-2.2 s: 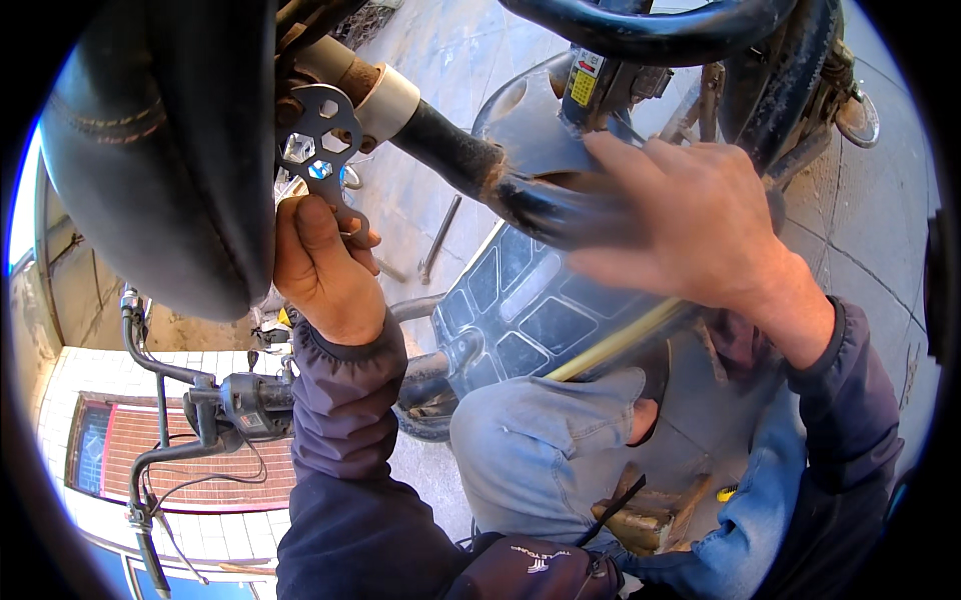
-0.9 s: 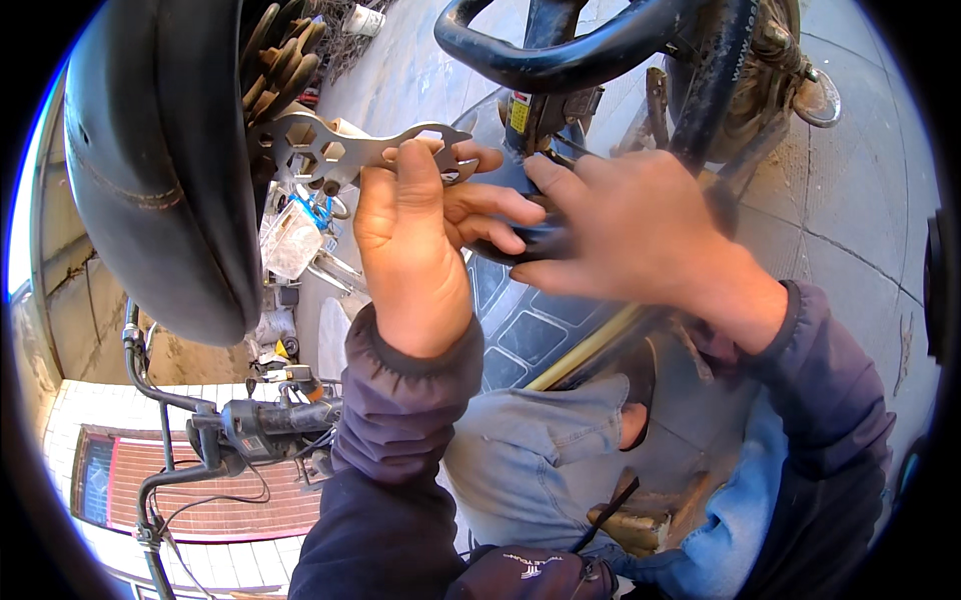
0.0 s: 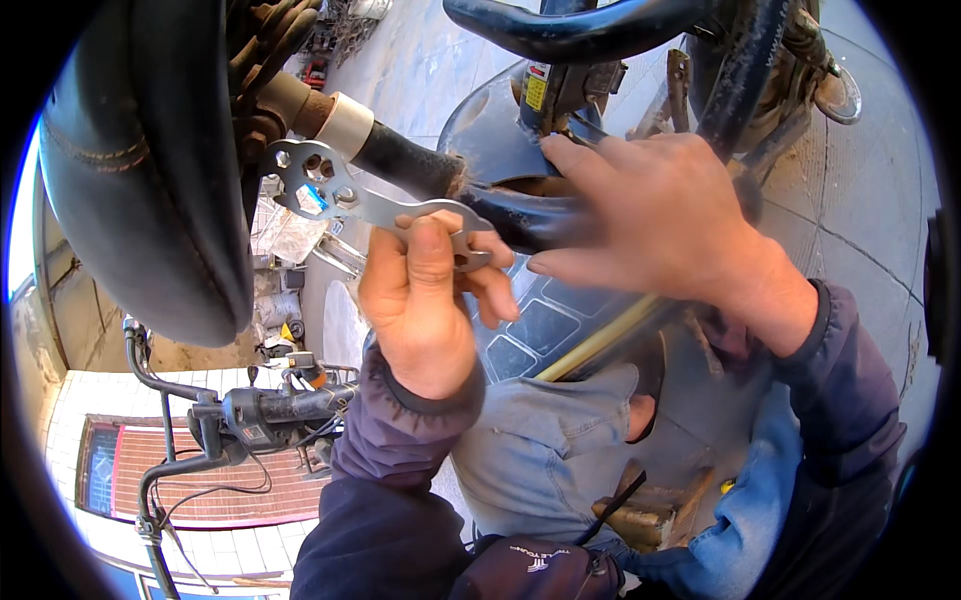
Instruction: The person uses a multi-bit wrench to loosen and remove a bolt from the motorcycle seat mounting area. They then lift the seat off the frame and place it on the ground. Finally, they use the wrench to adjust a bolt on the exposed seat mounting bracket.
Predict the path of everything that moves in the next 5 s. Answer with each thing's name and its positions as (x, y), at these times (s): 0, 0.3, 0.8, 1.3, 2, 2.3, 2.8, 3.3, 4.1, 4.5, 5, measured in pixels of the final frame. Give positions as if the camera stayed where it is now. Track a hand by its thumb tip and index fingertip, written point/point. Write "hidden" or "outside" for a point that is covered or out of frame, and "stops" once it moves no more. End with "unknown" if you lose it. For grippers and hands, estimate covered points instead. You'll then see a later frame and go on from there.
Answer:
flat silver multi-hole wrench: (372, 206) (353, 198) (333, 183) (321, 189) (304, 185) (302, 181) (305, 182) (329, 180) (373, 105) (493, 231) (503, 174)
left hand: (417, 226)/(460, 217) (382, 223)/(411, 229) (350, 211)/(374, 215) (326, 228)/(353, 224) (291, 227)/(333, 220) (287, 212)/(331, 211) (290, 214)/(333, 210) (315, 218)/(365, 213) (388, 121)/(505, 94) (525, 302)/(571, 303) (508, 234)/(567, 241)
right hand: (556, 249)/(577, 152) (554, 251)/(575, 151) (553, 255)/(573, 150) (570, 251)/(567, 152) (573, 251)/(567, 148) (575, 254)/(568, 148) (572, 252)/(564, 145) (557, 251)/(574, 150) (555, 235)/(574, 151) (567, 238)/(569, 139) (538, 157)/(575, 164)

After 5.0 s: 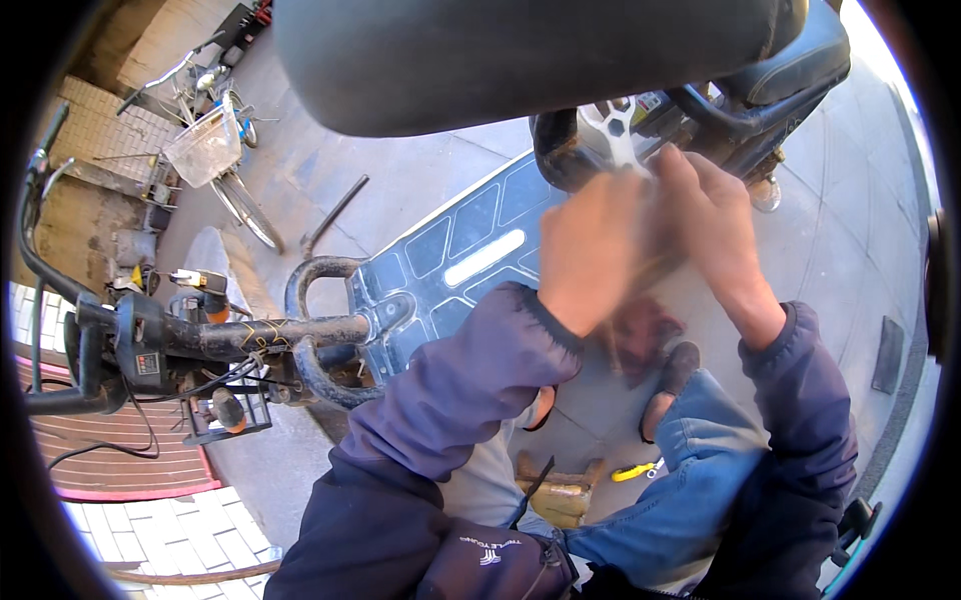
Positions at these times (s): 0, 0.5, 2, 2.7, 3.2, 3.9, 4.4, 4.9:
flat silver multi-hole wrench: (622, 150) (630, 136) (776, 114) (816, 117) (824, 123) (816, 119) (818, 111) (810, 99)
black padded saddle seat: (526, 52) (526, 52) (554, 18) (557, 56) (569, 58) (566, 59) (553, 70) (536, 78)
left hand: (644, 184)/(640, 208) (619, 195)/(614, 210) (296, 110)/(381, 34) (301, 103)/(351, 39) (302, 102)/(347, 44) (297, 93)/(344, 37) (295, 97)/(341, 33) (289, 97)/(340, 13)
right hand: (660, 152)/(649, 167) (644, 150)/(623, 170) (824, 34)/(773, 21) (826, 9)/outside (824, 9)/outside (819, 1)/outside outside outside/(805, 3)

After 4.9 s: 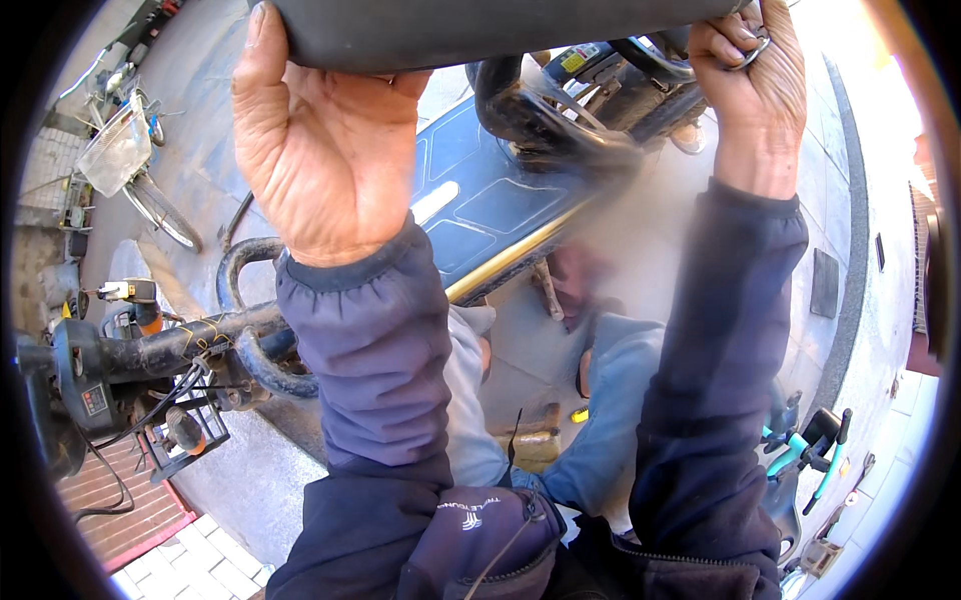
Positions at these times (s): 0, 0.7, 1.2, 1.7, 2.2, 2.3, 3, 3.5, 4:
flat silver multi-hole wrench: (754, 52) (745, 61) (751, 66) (739, 60) (736, 55) (723, 51) (810, 72) hidden hidden
black padded saddle seat: (488, 21) outside outside outside outside outside outside (752, 96) (653, 347)
left hand: (232, 36)/outside outside outside outside outside outside unknown
right hand: outside outside outside outside/(754, 1) outside outside unknown

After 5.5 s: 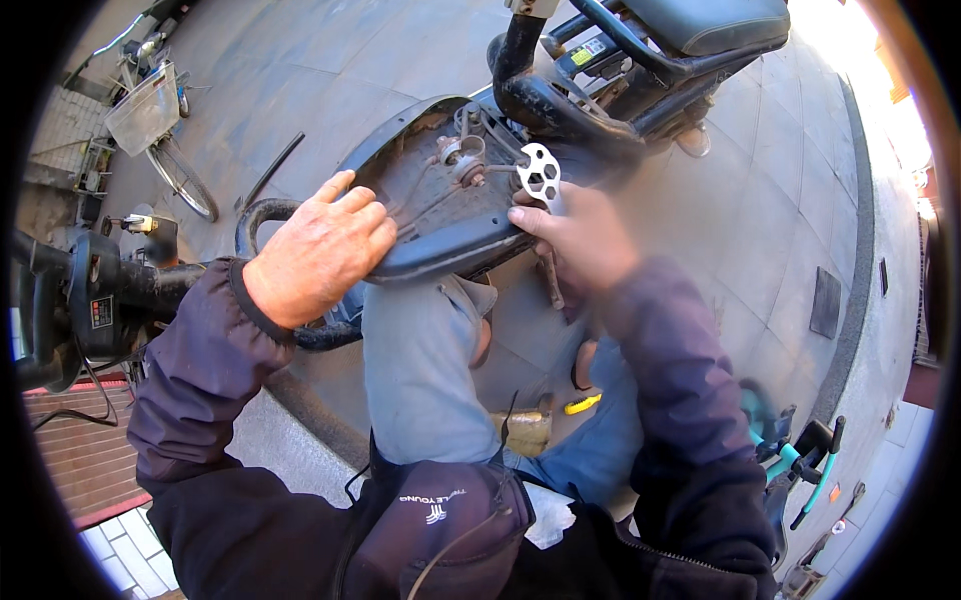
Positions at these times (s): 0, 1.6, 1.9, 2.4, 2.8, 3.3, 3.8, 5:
flat silver multi-hole wrench: (550, 198) (513, 241) (500, 241) (482, 288) (480, 279) (513, 245) (609, 184) (616, 169)
black padded saddle seat: (443, 187) (430, 186) (430, 186) (466, 182) (478, 187) (470, 201) (384, 150) (461, 192)
left hand: (361, 244)/(388, 227) (414, 168)/(422, 153) (414, 168)/(422, 154) (465, 180)/(482, 141) (466, 168)/(482, 146) (481, 164)/(462, 181) (335, 108)/(359, 126) (394, 172)/(438, 158)
right hand: (518, 215)/(527, 214) (500, 266)/(503, 236) (484, 269)/(494, 247) (465, 306)/(477, 288) (464, 294)/(480, 278) (489, 260)/(517, 254) (589, 177)/(582, 190) (613, 171)/(604, 160)

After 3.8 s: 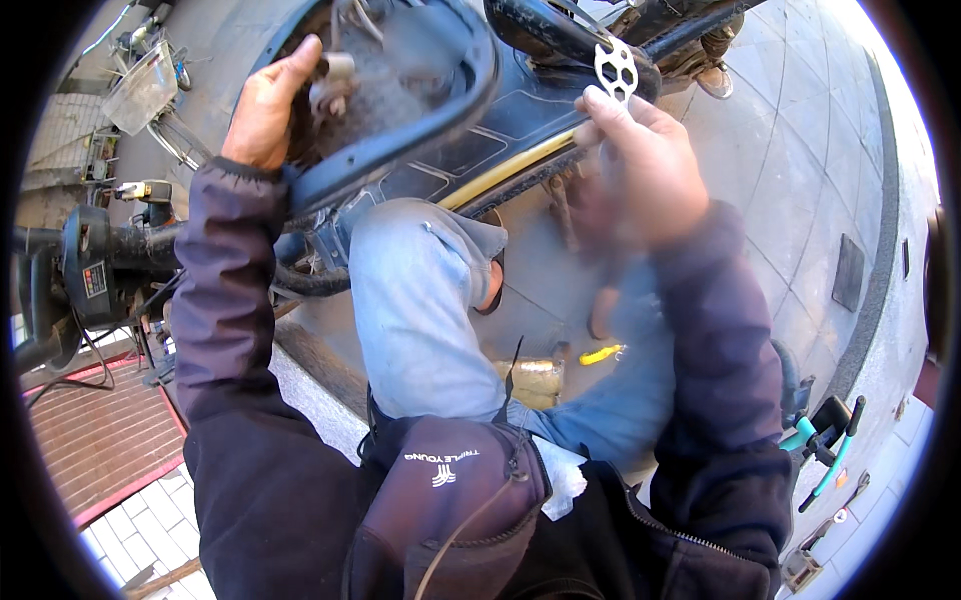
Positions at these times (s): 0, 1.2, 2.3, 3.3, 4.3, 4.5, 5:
flat silver multi-hole wrench: (616, 102) (626, 91) (527, 116) (479, 86) (504, 117) (512, 114) (515, 95)
black padded saddle seat: (368, 82) (455, 122) (459, 132) stops
left hand: (310, 45)/(341, 61) (382, 105)/(429, 87) (425, 109)/(469, 108) (439, 104)/(476, 114) stops
right hand: (592, 93)/(586, 111) (621, 92)/(612, 82) (528, 128)/(526, 105) (474, 75)/(494, 81) (525, 150)/(517, 117) (529, 129)/(525, 104) (524, 97)/(524, 84)

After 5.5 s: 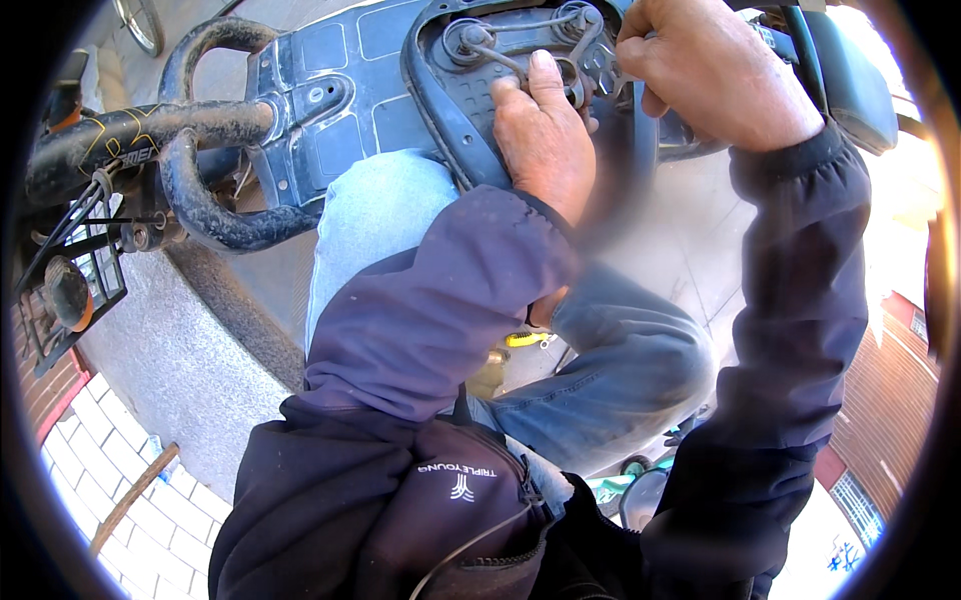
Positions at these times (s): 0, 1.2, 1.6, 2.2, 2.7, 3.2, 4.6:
flat silver multi-hole wrench: (613, 60) (651, 119) (631, 82) (614, 84) (672, 133) (643, 109) (689, 150)
left hand: (540, 57)/(557, 84) (526, 53)/(552, 82) (535, 53)/(552, 80) (535, 53)/(551, 82) (527, 52)/(554, 80) (537, 54)/(552, 81) (512, 50)/(551, 75)
right hand: (642, 47)/(646, 66) (680, 142)/(674, 120) (655, 81)/(650, 72) (635, 85)/(635, 93) (671, 172)/(694, 133) (670, 133)/(667, 107) (698, 167)/(694, 159)

